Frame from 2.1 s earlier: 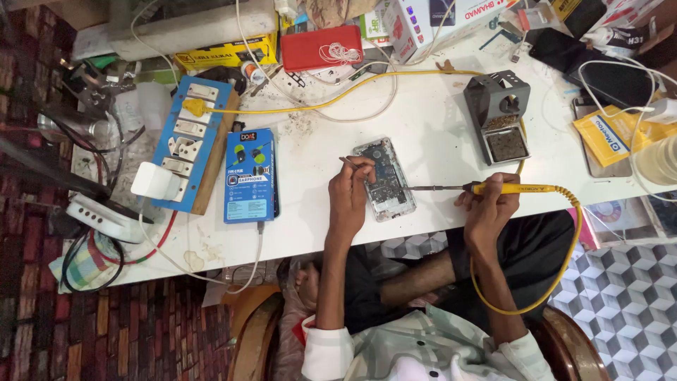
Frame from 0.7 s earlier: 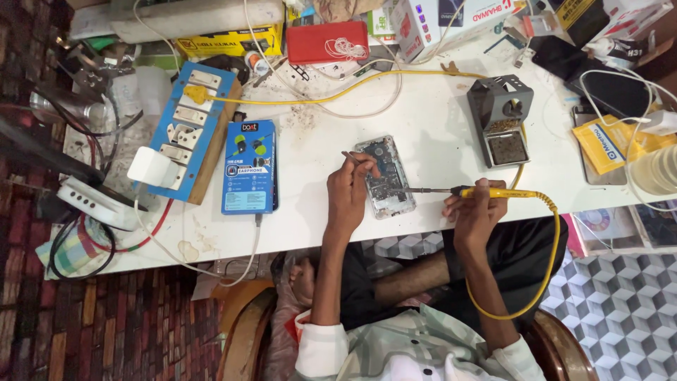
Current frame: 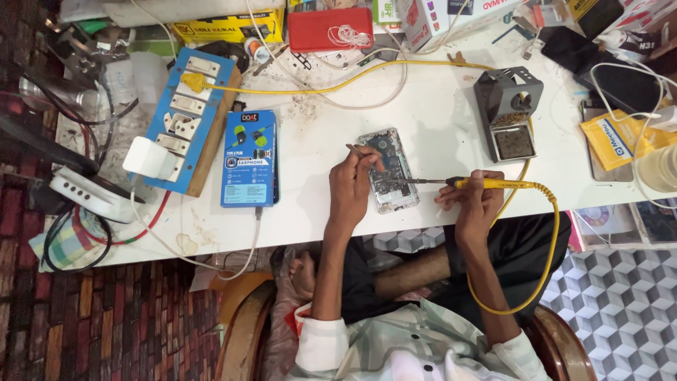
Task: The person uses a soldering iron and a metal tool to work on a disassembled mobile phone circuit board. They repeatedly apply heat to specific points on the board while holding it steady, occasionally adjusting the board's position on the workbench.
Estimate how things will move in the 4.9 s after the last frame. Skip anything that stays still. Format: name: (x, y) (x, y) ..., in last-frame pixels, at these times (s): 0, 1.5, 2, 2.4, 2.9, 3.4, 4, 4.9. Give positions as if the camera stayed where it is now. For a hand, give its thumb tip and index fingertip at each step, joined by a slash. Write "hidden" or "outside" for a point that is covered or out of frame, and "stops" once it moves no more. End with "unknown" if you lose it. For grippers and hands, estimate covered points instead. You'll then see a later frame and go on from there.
left hand: (371, 154)/(379, 155) (371, 151)/(378, 157) (371, 151)/(378, 156) (371, 151)/(378, 156) (370, 151)/(378, 155) (370, 152)/(378, 153) (371, 164)/(384, 162) (373, 161)/(384, 170)

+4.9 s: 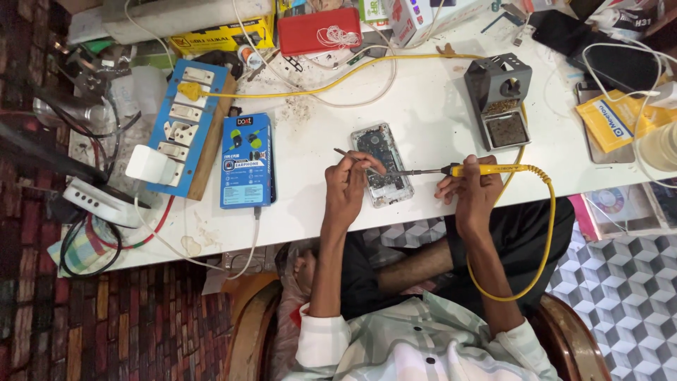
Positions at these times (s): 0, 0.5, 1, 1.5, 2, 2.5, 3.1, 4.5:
yellow soldering iron: (459, 170) (461, 172) (465, 174) (468, 176) (470, 180) (474, 184) (483, 189) (470, 184)
metal tweezers: (355, 159) (356, 159) (357, 161) (356, 161) (347, 161) (344, 159) (318, 153) (310, 154)
left hand: (364, 157)/(376, 166) (364, 156)/(378, 165) (366, 159)/(379, 170) (364, 159)/(377, 169) (360, 159)/(370, 171) (359, 160)/(370, 169) (332, 154)/(345, 160) (318, 153)/(327, 154)
right hand: (472, 157)/(468, 169) (475, 159)/(470, 168) (482, 161)/(476, 171) (486, 164)/(479, 174) (492, 168)/(482, 180) (495, 173)/(486, 181) (506, 180)/(494, 185) (489, 172)/(483, 184)

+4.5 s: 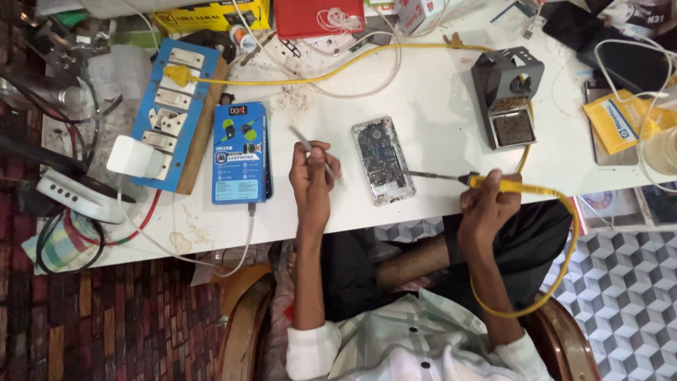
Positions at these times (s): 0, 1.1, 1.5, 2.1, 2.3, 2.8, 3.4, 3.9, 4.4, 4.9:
yellow soldering iron: (477, 182) (498, 186) (519, 195) (508, 187) (495, 184) (491, 184) (499, 186) (497, 187) (499, 190) (502, 190)
metal tweezers: (310, 148) (343, 145) (387, 131) (362, 135) (354, 136) (334, 139) (204, 175) (188, 185) (192, 186) (199, 202)
disassembled phone with exposed circuit board: (383, 161) (383, 161) (397, 170) (384, 166) (374, 150) (372, 144) (380, 147) stops
left hand: (318, 148)/(328, 149) (362, 158)/(342, 166) (358, 176)/(392, 120) (358, 183)/(351, 136) (364, 197)/(334, 155) (364, 164)/(331, 141) (268, 180)/(222, 188) (242, 180)/(204, 182) (254, 181)/(212, 189) (251, 172)/(210, 182)
right hand: (498, 170)/(491, 182) (520, 179)/(503, 190) (536, 187)/(523, 200) (536, 177)/(519, 188) (520, 175)/(505, 185) (515, 177)/(504, 185) (523, 178)/(512, 188) (521, 178)/(512, 189) (523, 180)/(513, 190) (527, 183)/(515, 190)

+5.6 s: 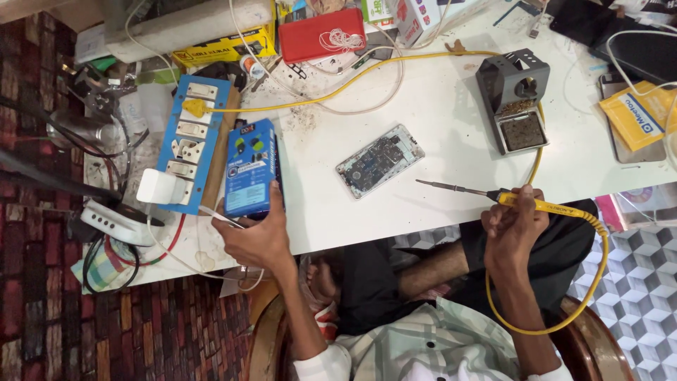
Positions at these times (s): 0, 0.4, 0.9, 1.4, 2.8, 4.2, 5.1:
yellow soldering iron: (505, 198) (507, 199) (506, 198) (495, 195) (511, 176) (478, 180) (482, 183)
metal tweezers: (221, 218) (239, 221) (339, 163) (340, 168) (345, 163) stops
disassembled phone with exposed circuit board: (380, 161) (380, 161) (379, 162) (383, 168) (384, 171) (385, 178) (385, 178)
left hand: (273, 186)/(230, 205) (295, 194)/(237, 201) (372, 195)/(336, 170) (370, 188)/(341, 171) (360, 189)/(340, 174) (359, 188)/(344, 184) (359, 185)/(345, 182)
right hand: (530, 190)/(516, 195) (531, 190)/(517, 195) (520, 190)/(510, 204) (522, 185)/(501, 193) (533, 165)/(514, 181) (499, 170)/(487, 175) (507, 172)/(499, 179)

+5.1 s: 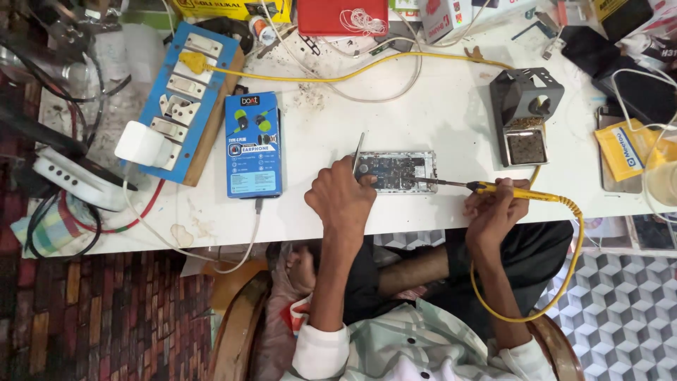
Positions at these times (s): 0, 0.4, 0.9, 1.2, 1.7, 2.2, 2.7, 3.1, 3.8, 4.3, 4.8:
yellow soldering iron: (483, 188) (479, 189) (482, 191) (483, 191) (482, 187) (484, 182) (486, 184) (491, 183) (509, 180) (502, 189) (505, 184)
metal tweezers: (358, 151) (358, 154) (356, 152) (358, 152) (355, 151) (355, 153) (356, 152) (352, 160) (348, 169) (352, 171) (369, 173)
left hand: (368, 177)/(353, 173) (367, 179)/(354, 174) (367, 178)/(353, 177) (368, 178)/(353, 176) (367, 178)/(352, 174) (366, 179)/(352, 177) (366, 178)/(352, 176) (369, 185)/(349, 184) (370, 192)/(342, 184) (375, 194)/(346, 187) (388, 195)/(360, 169)
right hand: (510, 180)/(500, 186) (504, 181)/(498, 186) (509, 185)/(501, 189) (509, 185)/(501, 188) (507, 179)/(497, 187) (507, 170)/(499, 183) (511, 176)/(502, 187) (520, 176)/(508, 183) (536, 176)/(525, 184) stops

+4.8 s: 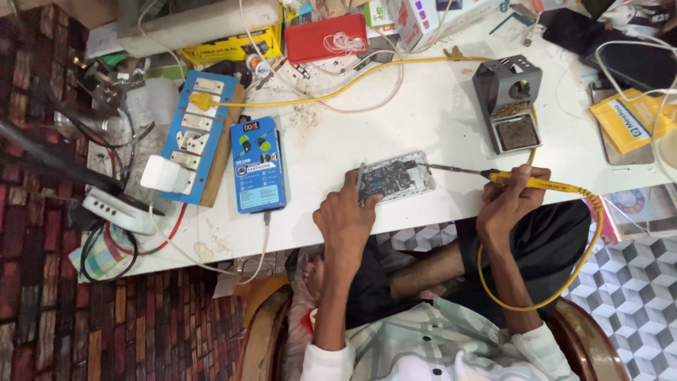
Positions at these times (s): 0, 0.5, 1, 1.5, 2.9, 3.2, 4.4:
yellow soldering iron: (497, 176) (494, 177) (500, 174) (501, 178) (502, 175) (504, 173) (509, 183)
metal tweezers: (360, 179) (361, 175) (358, 184) (353, 188) (340, 183) stops
left hand: (380, 198)/(352, 176) (371, 202)/(353, 178) (373, 205)/(353, 179) (373, 205)/(350, 177) (364, 202)/(350, 178) (364, 207)/(348, 178) (363, 211)/(345, 176)
right hand: (528, 167)/(518, 175) (520, 166)/(515, 175) (527, 163)/(517, 175) (530, 168)/(517, 178) (530, 163)/(518, 173) (534, 166)/(523, 173) (546, 177)/(532, 182)

